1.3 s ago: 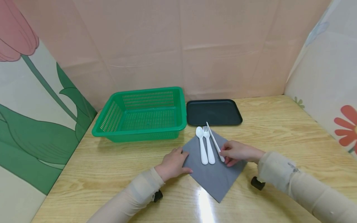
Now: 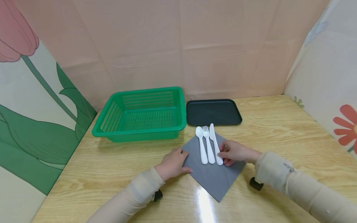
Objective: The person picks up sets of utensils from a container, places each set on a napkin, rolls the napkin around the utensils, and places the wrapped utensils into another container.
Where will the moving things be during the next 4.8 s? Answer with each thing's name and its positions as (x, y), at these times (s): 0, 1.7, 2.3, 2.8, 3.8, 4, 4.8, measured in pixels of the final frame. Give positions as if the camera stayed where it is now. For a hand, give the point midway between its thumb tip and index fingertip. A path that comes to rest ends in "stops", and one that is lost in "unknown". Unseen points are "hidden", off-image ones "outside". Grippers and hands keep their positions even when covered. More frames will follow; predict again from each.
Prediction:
right hand: (225, 155) (224, 153) (224, 154) (225, 154) (240, 174) (241, 174) (237, 170)

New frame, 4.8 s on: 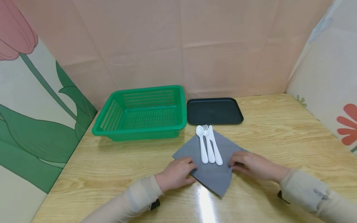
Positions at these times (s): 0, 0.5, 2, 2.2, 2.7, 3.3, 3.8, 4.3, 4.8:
gray napkin: (214, 164) (214, 162) (212, 155) (212, 155) (212, 153) stops
left hand: (203, 175) (203, 171) (197, 162) (196, 161) (196, 161) stops
right hand: (238, 170) (239, 166) (240, 161) (240, 160) stops

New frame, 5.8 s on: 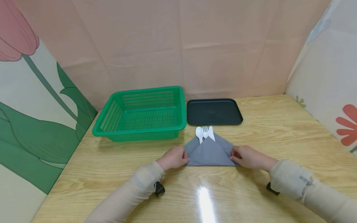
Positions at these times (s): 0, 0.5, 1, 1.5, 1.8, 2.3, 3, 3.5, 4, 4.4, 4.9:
left hand: (192, 162) (193, 161) (199, 159) (204, 162) (205, 163) (206, 162) (207, 159) stops
right hand: (238, 159) (238, 159) (234, 158) (230, 159) (230, 159) (227, 157) stops

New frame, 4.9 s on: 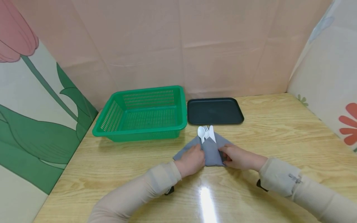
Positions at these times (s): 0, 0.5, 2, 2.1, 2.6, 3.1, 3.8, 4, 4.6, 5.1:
left hand: (208, 159) (216, 155) (219, 156) stops
right hand: (227, 158) (227, 158) (241, 152) (243, 152) (248, 152) (249, 153) (249, 153) (249, 152) (246, 148) (242, 147)

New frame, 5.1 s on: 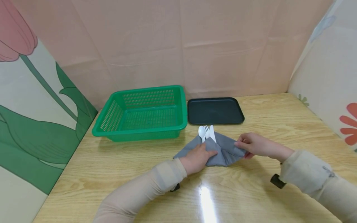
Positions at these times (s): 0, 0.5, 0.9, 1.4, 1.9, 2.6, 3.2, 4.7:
right hand: (242, 147) (238, 146) (237, 145) (233, 145) (230, 145) (227, 145) (225, 147) (220, 151)

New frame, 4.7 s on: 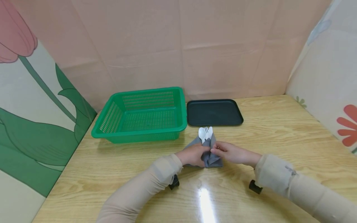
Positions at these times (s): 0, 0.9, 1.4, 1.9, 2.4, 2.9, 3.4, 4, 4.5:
left hand: (214, 160) (214, 153) (213, 153) (213, 152) (212, 152) (211, 151) (207, 157) (208, 159) (208, 160)
right hand: (219, 152) (218, 153) (217, 153) (213, 155) (213, 157) (213, 159) stops

